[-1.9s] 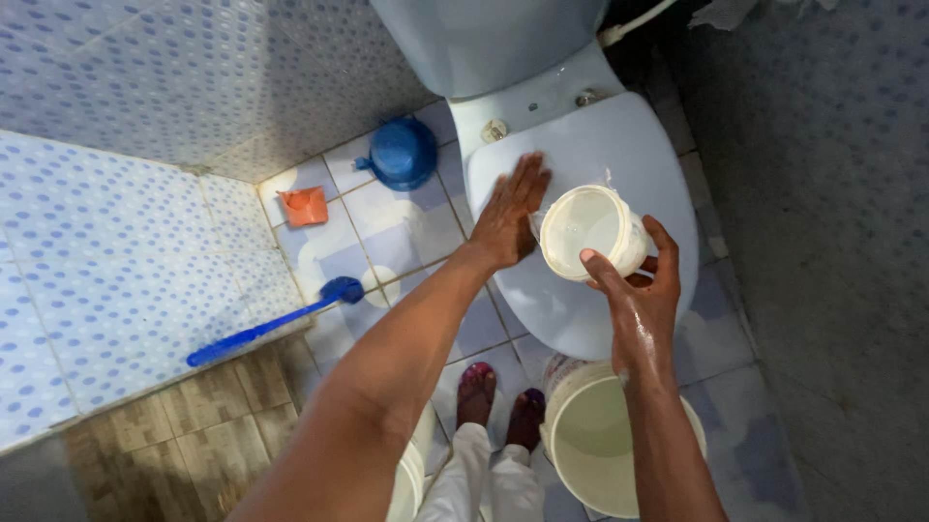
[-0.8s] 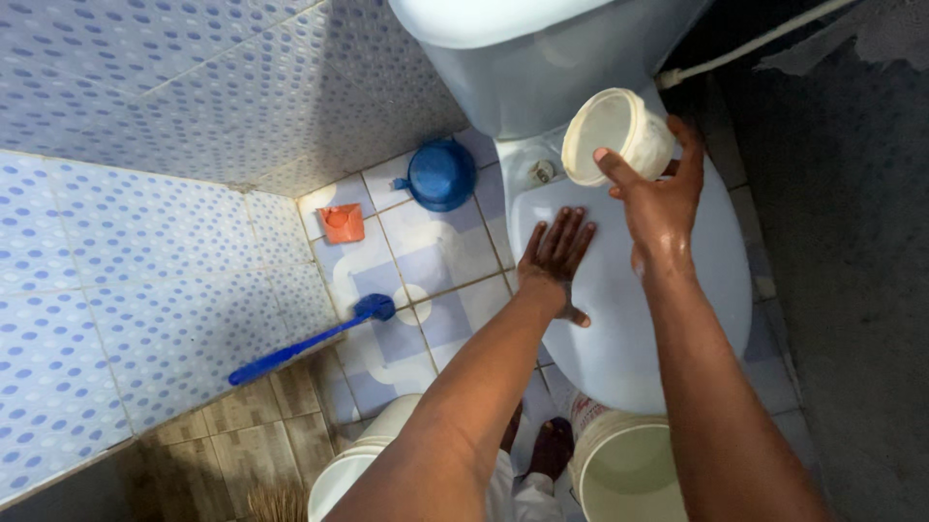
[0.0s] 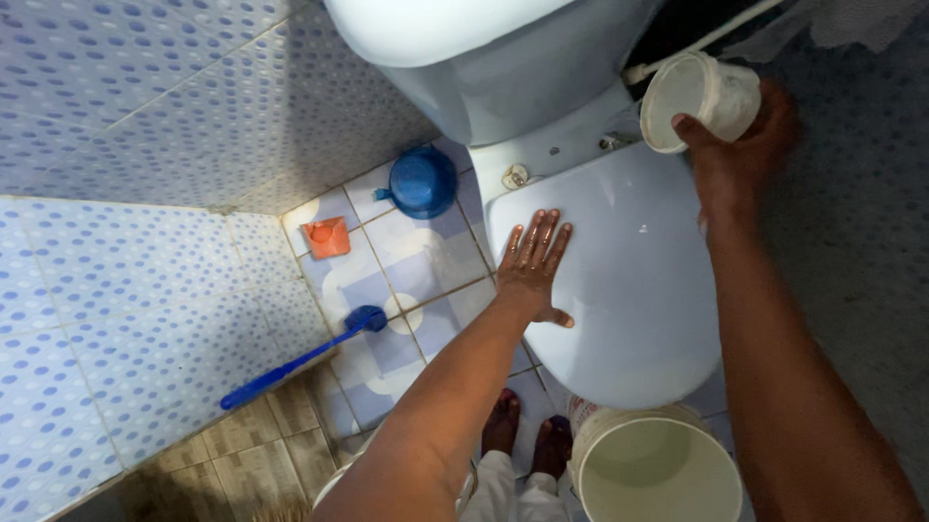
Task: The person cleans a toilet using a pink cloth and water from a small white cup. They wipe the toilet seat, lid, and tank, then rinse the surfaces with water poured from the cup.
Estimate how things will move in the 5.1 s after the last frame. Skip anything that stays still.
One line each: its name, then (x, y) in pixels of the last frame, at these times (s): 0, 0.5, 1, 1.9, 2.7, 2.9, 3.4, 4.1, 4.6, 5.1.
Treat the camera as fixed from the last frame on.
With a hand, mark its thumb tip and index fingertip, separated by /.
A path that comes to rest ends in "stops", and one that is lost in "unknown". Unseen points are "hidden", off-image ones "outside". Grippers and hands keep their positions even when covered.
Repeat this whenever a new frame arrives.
small white plastic cup: (700, 103) (761, 126) (729, 229) (676, 481) (664, 463) (659, 473) (698, 508) (694, 513) (729, 430) (744, 252)
white toilet lid: (613, 268) (613, 268) (613, 268) (613, 268) (613, 268) (613, 268) (622, 271) (657, 243) (597, 39) (605, 56)
left hand: (570, 330)/(567, 225) (571, 330)/(568, 226) (566, 328)/(563, 223) (597, 307)/(589, 243) (581, 476)/(619, 465) (611, 451)/(640, 433) (645, 429)/(685, 390) (645, 364)/(695, 318) outside outside
right hand: (676, 131)/(754, 88) (726, 163)/(816, 121) (693, 273)/(784, 218) (688, 500)/(698, 488) (651, 463)/(671, 474) (662, 488)/(659, 484) outside/(701, 508) (709, 510)/(708, 477) (756, 456)/(751, 422) (791, 308)/(781, 271)

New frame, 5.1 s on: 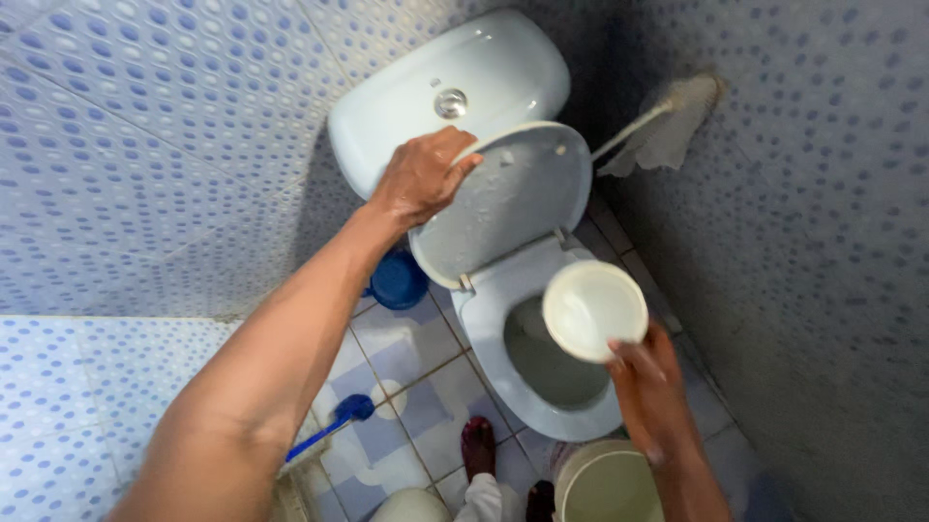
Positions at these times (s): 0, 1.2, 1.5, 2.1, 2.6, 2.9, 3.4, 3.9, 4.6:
small white plastic cup: (595, 312) (606, 156) (625, 160) (597, 149) (535, 161) (513, 172) (512, 232) (489, 249) (479, 290)
white toilet lid: (502, 203) (499, 208) (499, 207) (498, 207) (491, 223) (480, 235) (509, 198) stops
left hand: (478, 160)/(472, 145) (472, 169)/(473, 155) (473, 168)/(473, 155) (456, 176)/(474, 156) (452, 181)/(473, 158) (462, 176)/(468, 160) (444, 174)/(457, 166) (444, 186)/(453, 174) (474, 177)/(462, 175)
right hand: (618, 342)/(621, 321) (617, 168)/(657, 168) (630, 169)/(669, 170) (595, 169)/(648, 158) (526, 182)/(593, 159) (508, 196)/(568, 173) (504, 246)/(562, 233) (477, 258)/(537, 249) (480, 300)/(514, 297)

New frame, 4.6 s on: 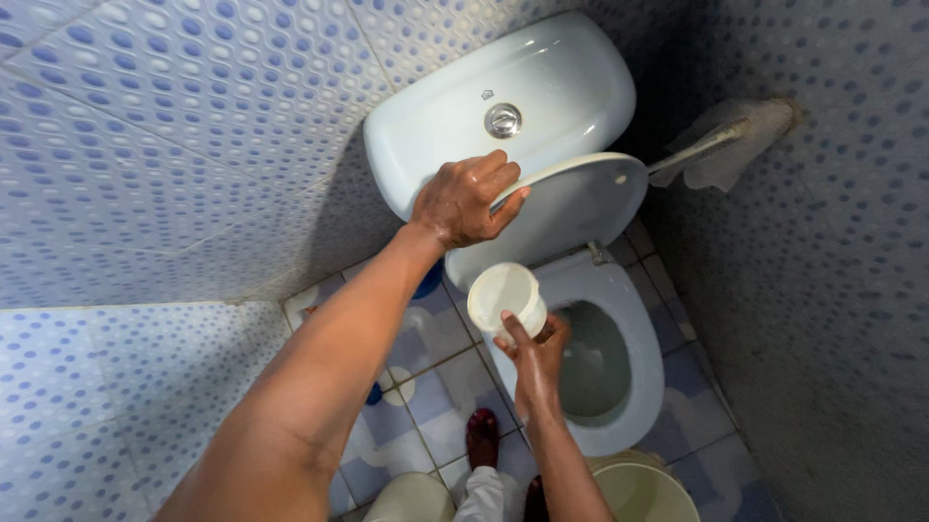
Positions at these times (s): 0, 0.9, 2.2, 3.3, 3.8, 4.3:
small white plastic cup: (507, 302) (574, 291) (638, 255) outside outside outside
white toilet lid: (549, 215) (546, 219) (549, 219) (528, 267) (528, 267) (521, 252)
left hand: (526, 191)/(512, 185) (521, 191)/(511, 185) (522, 194)/(508, 191) (505, 330)/(498, 318) unknown
right hand: (509, 315)/(541, 311) (547, 304)/(607, 297) (602, 278)/(668, 258) outside outside/(632, 518) outside

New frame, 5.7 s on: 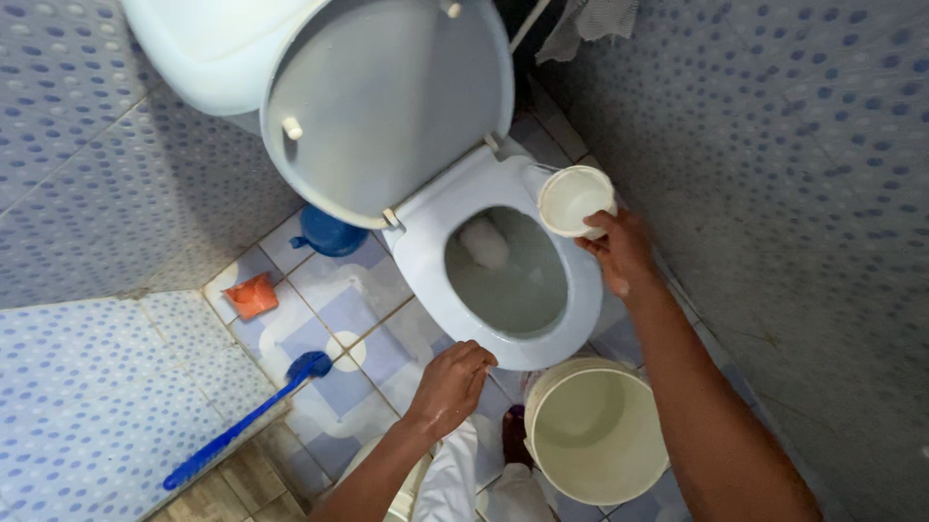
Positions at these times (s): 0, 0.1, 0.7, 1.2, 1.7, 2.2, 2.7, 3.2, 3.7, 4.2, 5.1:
small white plastic cup: (578, 202) (588, 207) (627, 301) (606, 365) (537, 371) (470, 361) (480, 352) (499, 326) (518, 339) (557, 336) (614, 420)
left hand: (483, 368)/(490, 366) (481, 372)/(486, 370) (503, 381)/(506, 378) (506, 401)/(509, 397) (488, 384)/(493, 383) (450, 369)/(440, 332) (482, 391)/(461, 318) (501, 371)/(482, 301) (516, 355)/(485, 312) (471, 333)/(482, 326) (427, 324)/(421, 303)
right hand: (589, 220)/(588, 207) (599, 227)/(597, 213) (636, 321)/(643, 299) (605, 390)/(636, 358) (529, 395)/(569, 363) (505, 376)/(487, 354) (517, 286)/(504, 288) (507, 297)/(498, 294) (548, 348)/(536, 318) (533, 347)/(577, 317) (631, 434)/(638, 420)

